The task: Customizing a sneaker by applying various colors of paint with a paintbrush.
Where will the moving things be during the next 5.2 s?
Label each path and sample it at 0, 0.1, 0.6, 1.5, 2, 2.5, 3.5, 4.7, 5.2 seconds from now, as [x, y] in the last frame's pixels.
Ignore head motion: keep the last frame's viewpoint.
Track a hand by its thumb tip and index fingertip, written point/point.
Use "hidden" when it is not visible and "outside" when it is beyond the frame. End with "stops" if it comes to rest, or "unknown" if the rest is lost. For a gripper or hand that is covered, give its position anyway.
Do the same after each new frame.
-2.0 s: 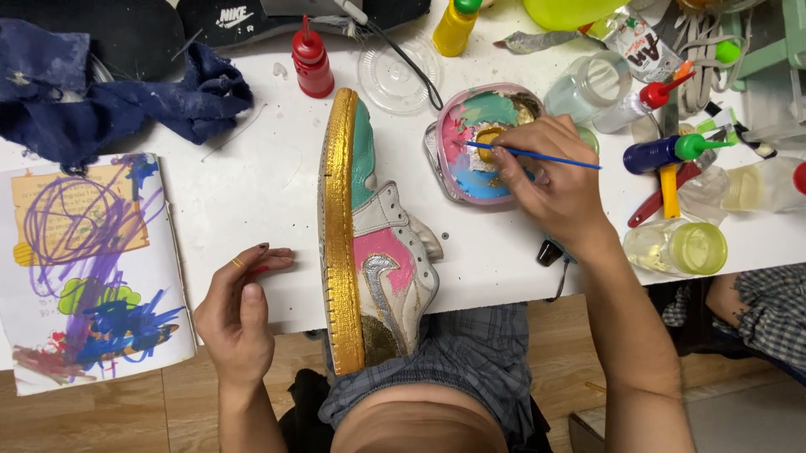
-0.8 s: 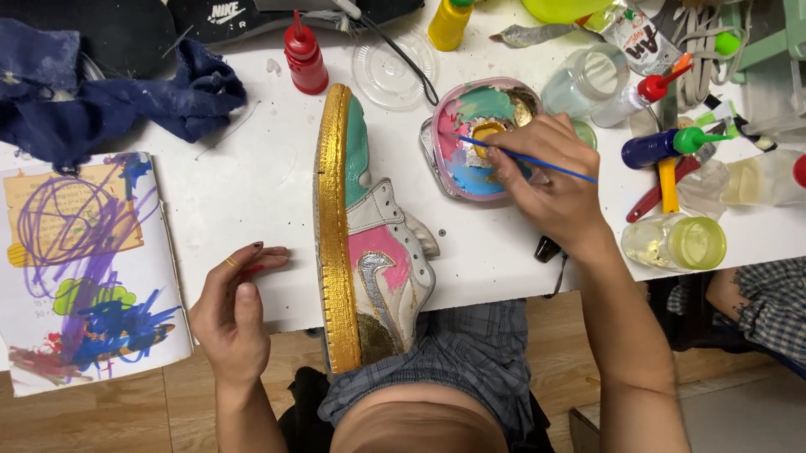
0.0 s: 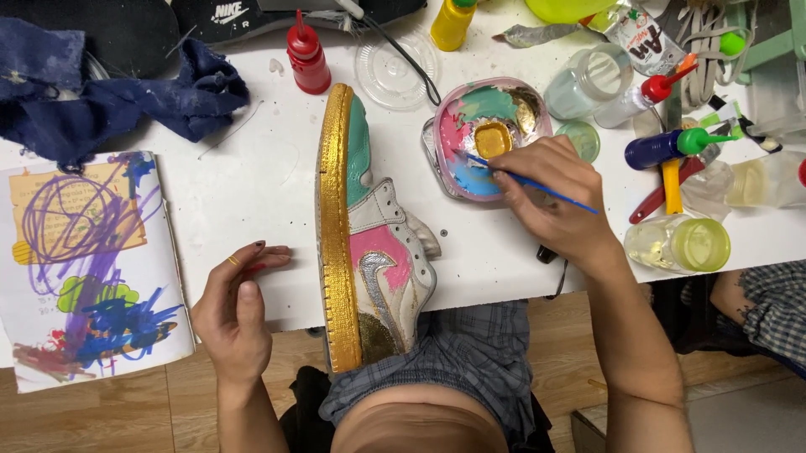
painted sneaker with gold sole edge: [368, 235] [368, 235] [362, 234] [367, 218] [375, 222] [379, 227] stops
thin blue paintbrush: [528, 181] [543, 174] [612, 139] [405, 214] [423, 207] [415, 216] [428, 235] [464, 274] [445, 279]
left hand: [250, 281]/[259, 247] [249, 282]/[259, 248] [383, 387]/[316, 319] [425, 334]/[317, 399] [401, 356]/[298, 413] [381, 364]/[287, 385] [330, 360]/[323, 328] [332, 360]/[325, 325] [338, 357]/[327, 325]
right hand: [498, 173]/[497, 164] [509, 170]/[507, 160] [584, 135]/[573, 126] [362, 253]/[364, 256] [375, 240]/[380, 247] [368, 250]/[370, 256] [375, 258]/[370, 261] [397, 276]/[394, 273] [377, 273]/[383, 282]

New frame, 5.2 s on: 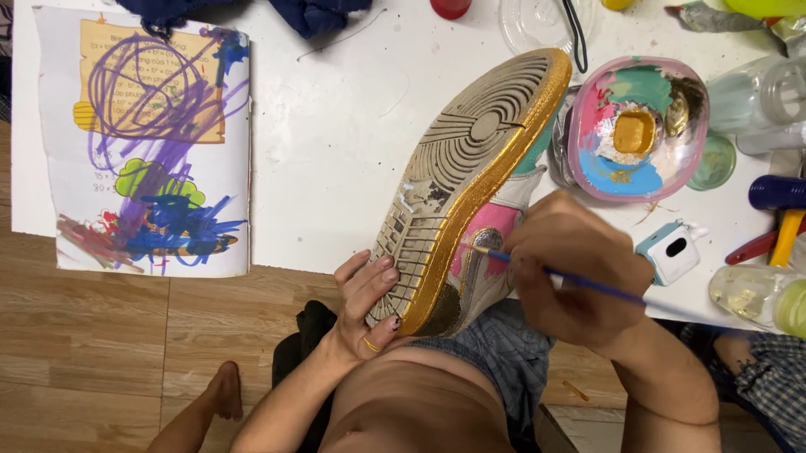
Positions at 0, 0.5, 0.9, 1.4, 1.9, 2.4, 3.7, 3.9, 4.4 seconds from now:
thin blue paintbrush: [608, 291] [613, 282] [624, 308] [621, 316] [624, 319] [626, 314] [581, 201] [602, 197] [601, 208]
right hand: [519, 259]/[513, 268] [514, 273]/[505, 282] [522, 288]/[509, 280] [524, 295]/[511, 286] [526, 299]/[514, 289] [535, 293]/[520, 281] [504, 226]/[506, 240] [523, 216]/[517, 231] [516, 230]/[513, 241]

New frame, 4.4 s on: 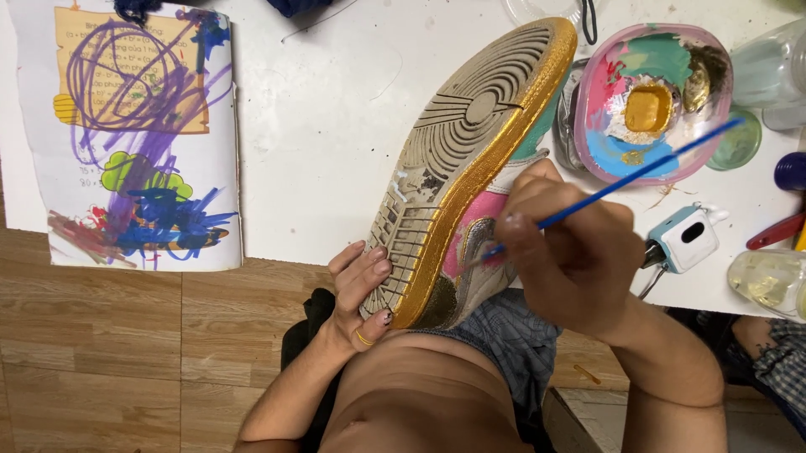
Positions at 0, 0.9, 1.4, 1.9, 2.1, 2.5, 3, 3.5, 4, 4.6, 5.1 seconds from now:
thin blue paintbrush: [601, 194] [621, 193] outside [751, 96] [777, 98] [777, 83] [716, 127] [623, 161] [626, 171] [629, 182] [637, 182]
right hand: [507, 220]/[505, 231] [523, 206]/[518, 218] outside [679, 75]/[674, 87] [692, 75]/[683, 87] [745, 67]/[727, 77] [729, 112]/[700, 125] [543, 196]/[516, 204] [538, 200]/[517, 209] [533, 199]/[522, 210] [540, 200]/[528, 213]

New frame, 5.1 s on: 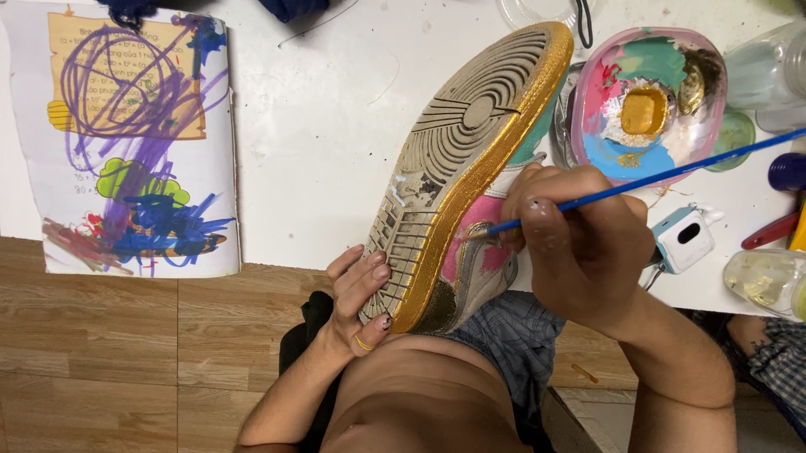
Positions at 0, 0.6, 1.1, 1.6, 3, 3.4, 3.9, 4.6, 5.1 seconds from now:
thin blue paintbrush: [632, 186] [619, 199] [622, 197] [602, 218] [701, 149] [769, 58] [754, 58] [722, 115] [628, 160]
right hand: [537, 205]/[524, 217] [521, 216]/[509, 219] [517, 216]/[507, 218] [507, 231]/[494, 228] [736, 114]/[711, 127] [733, 44]/[716, 62] [685, 53]/[673, 74] [779, 77]/[736, 102] [527, 196]/[512, 204]

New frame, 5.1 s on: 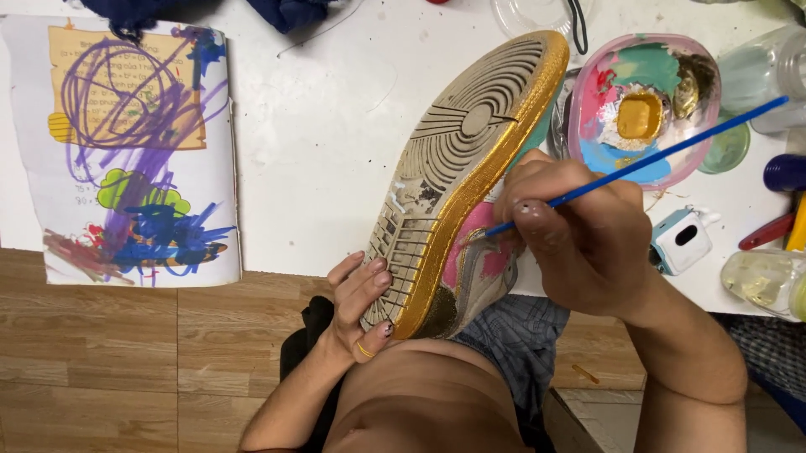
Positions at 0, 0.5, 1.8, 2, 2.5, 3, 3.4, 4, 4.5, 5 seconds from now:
thin blue paintbrush: [625, 170] [635, 176] [611, 183] [613, 180] [625, 172] [608, 179] [613, 185] [589, 190] [593, 197] [597, 204]
right hand: [526, 205]/[511, 212] [532, 198]/[522, 204] [514, 213]/[504, 222] [517, 206]/[504, 216] [531, 216]/[505, 214] [522, 225]/[495, 230] [526, 222]/[497, 230] [511, 231]/[490, 236] [508, 224]/[490, 233] [507, 226]/[494, 233]

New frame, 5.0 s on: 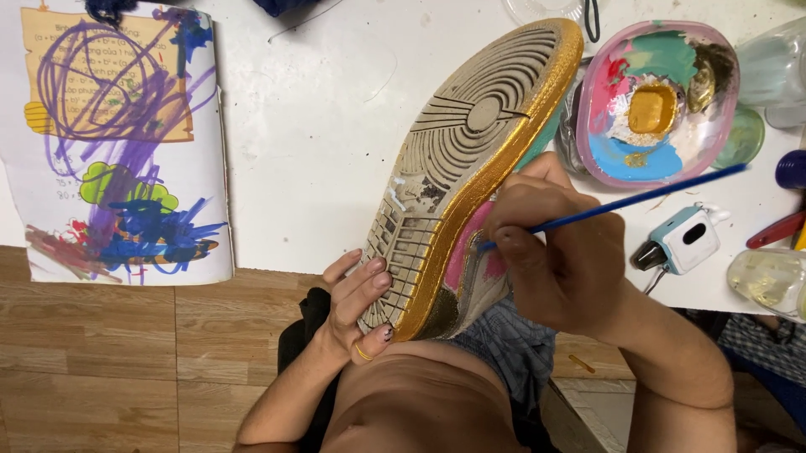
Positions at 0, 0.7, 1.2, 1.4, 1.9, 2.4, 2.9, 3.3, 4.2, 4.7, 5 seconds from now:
thin blue paintbrush: [608, 208] [632, 198] [632, 208] [636, 221] [634, 200] [647, 188] [661, 197] [662, 200] [660, 214] [658, 183] [657, 202]
right hand: [510, 230]/[496, 235] [540, 219]/[518, 219] [533, 223]/[514, 218] [533, 221]/[518, 216] [559, 207]/[540, 209] [551, 205]/[534, 208] [550, 199]/[535, 206] [576, 203]/[554, 203] [567, 206]/[543, 209] [565, 206]/[538, 202] [555, 208]/[533, 198]

